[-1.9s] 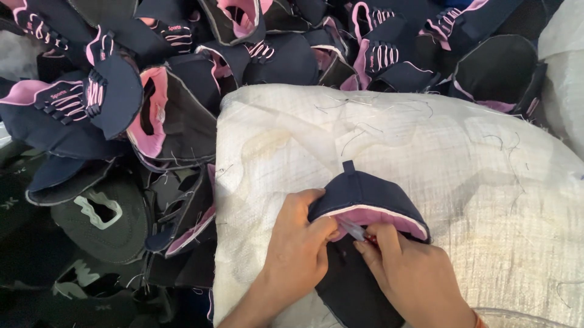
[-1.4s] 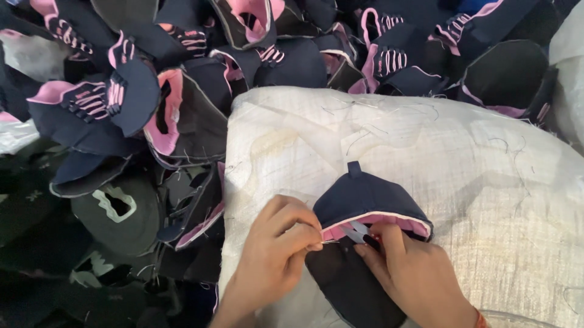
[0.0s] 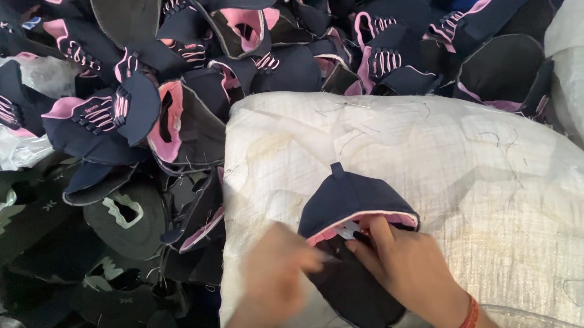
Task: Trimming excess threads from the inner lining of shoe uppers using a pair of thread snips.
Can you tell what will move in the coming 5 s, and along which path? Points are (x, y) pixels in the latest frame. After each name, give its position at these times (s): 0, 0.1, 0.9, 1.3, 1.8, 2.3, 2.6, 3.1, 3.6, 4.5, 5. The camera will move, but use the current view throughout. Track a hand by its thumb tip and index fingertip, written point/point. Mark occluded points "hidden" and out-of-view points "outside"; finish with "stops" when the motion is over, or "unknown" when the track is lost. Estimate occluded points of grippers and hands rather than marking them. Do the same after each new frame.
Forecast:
red-handled thread snips: (358, 235) (358, 236) (374, 241) (375, 227) (371, 226) (374, 228) (368, 221) (372, 227) (374, 230) (394, 237) (406, 243)
navy shoe upper with pink lining: (358, 244) (356, 245) (365, 240) (367, 235) (367, 234) (367, 234) (366, 232) (358, 238) (360, 223) (358, 231) (353, 233)
left hand: (303, 253)/(306, 254) (260, 222)/(257, 221) (335, 217)/(342, 202) (342, 211)/(343, 197) (343, 210)/(340, 200) (336, 215)/(340, 201) (340, 213)/(341, 198) (270, 221)/(268, 219) (341, 215)/(340, 181) (347, 218)/(345, 215) (345, 223)/(359, 213)
right hand: (353, 245)/(367, 221) (353, 246)/(368, 222) (371, 254)/(383, 232) (368, 236)/(389, 221) (365, 236)/(381, 217) (369, 240)/(385, 220) (364, 231)/(383, 220) (365, 236)/(382, 217) (369, 239)/(387, 221) (384, 252)/(405, 222) (396, 249)/(415, 231)

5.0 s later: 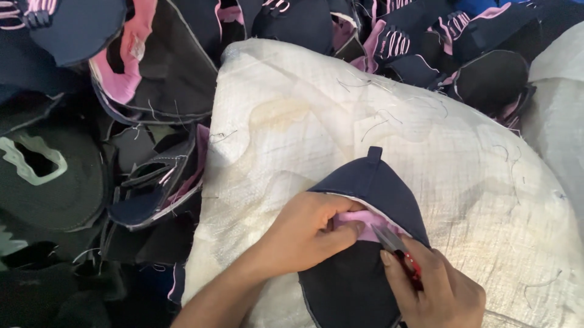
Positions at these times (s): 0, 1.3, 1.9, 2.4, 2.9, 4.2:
red-handled thread snips: (398, 251) (401, 251) (394, 244) (391, 240) (392, 244) (391, 251)
navy shoe upper with pink lining: (360, 241) (360, 241) (359, 243) (351, 244) (348, 247) (343, 240)
right hand: (385, 256)/(410, 240) (389, 258)/(408, 233) (392, 257)/(403, 229) (387, 244)/(404, 233) (382, 261)/(405, 233) (377, 261)/(403, 242)

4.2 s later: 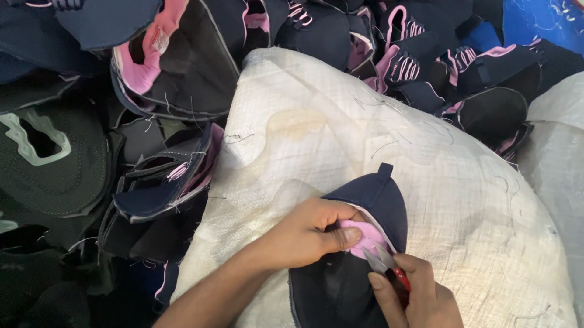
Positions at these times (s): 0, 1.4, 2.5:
red-handled thread snips: (390, 269) (430, 236) (419, 145)
navy shoe upper with pink lining: (351, 253) (370, 228) (347, 127)
left hand: (362, 237)/(372, 237) (369, 245)/(386, 216) (304, 115)/(324, 113)
right hand: (376, 277)/(401, 261) (402, 233)/(424, 222) (398, 153)/(391, 131)

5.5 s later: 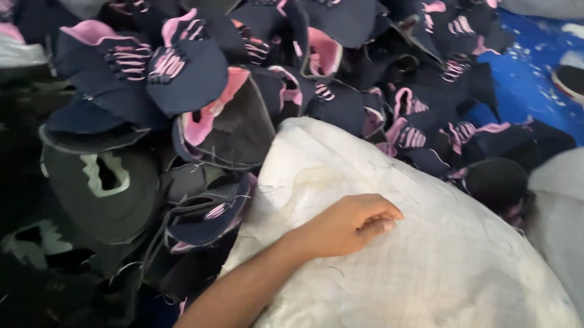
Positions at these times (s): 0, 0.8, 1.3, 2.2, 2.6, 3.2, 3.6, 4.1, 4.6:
red-handled thread snips: hidden (451, 227) (448, 225) (442, 221) (444, 220) (439, 245) (481, 249) (463, 234) (431, 225)
navy shoe upper with pink lining: hidden (375, 233) (375, 236) (375, 236) (373, 236) (363, 234) (439, 219) (407, 184) (400, 181)
left hand: (390, 226)/(397, 219) (364, 191)/(369, 162) (356, 201)/(369, 162) (357, 206)/(373, 163) (358, 204)/(372, 160) (352, 168)/(356, 151) (414, 287)/(424, 254) (365, 245)/(385, 251) (402, 230)/(410, 225)
right hand: (562, 242)/(559, 228) (424, 226)/(417, 214) (424, 223)/(415, 212) (410, 225)/(408, 212) (414, 224)/(409, 211) (405, 240)/(414, 223) (446, 234)/(452, 211) (423, 232)/(436, 197) (410, 227)/(407, 203)

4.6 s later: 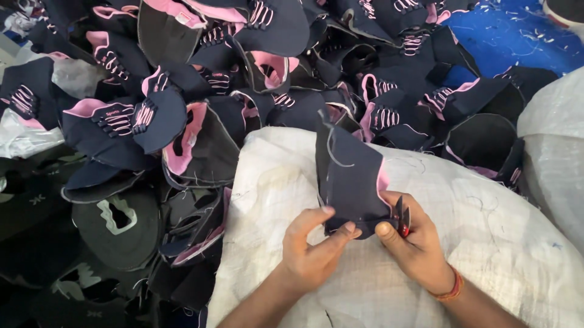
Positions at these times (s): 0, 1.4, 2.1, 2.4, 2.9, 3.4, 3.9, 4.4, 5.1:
red-handled thread snips: (403, 220) (411, 206) (360, 212) (360, 218) (396, 188) (379, 212) (376, 212) (421, 165) (407, 158)
navy shoe upper with pink lining: (353, 182) (350, 182) (321, 183) (318, 185) (320, 187) (312, 201) (312, 203) (343, 203) (344, 198)
left hand: (353, 231)/(350, 225) (325, 230)/(325, 236) (329, 200)/(324, 204) (327, 203)/(321, 206) (328, 202)/(322, 207) (293, 189)/(309, 184) (239, 178)/(238, 175) (252, 203)/(277, 163) (285, 229)/(297, 202)
right hand: (379, 225)/(378, 201) (398, 211)/(379, 196) (354, 222)/(371, 197) (353, 231)/(368, 208) (382, 190)/(392, 181) (354, 227)/(358, 200) (358, 223)/(359, 207) (417, 174)/(401, 168) (403, 162)/(388, 167)

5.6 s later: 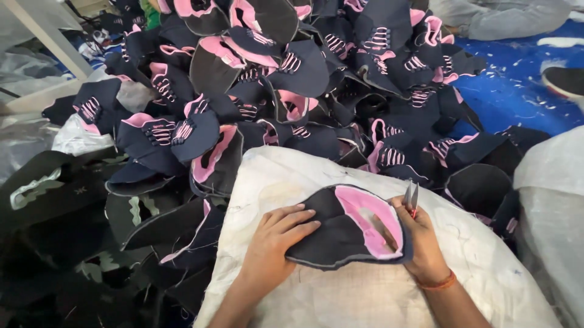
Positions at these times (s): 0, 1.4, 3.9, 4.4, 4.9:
red-handled thread snips: (411, 202) (432, 239) hidden hidden hidden
left hand: (306, 251)/(317, 224) (300, 227)/(305, 222) (402, 283)/(405, 269) (403, 288)/(405, 275) (378, 226)/(383, 210)
right hand: (399, 204)/(389, 204) (413, 256)/(410, 233) unknown

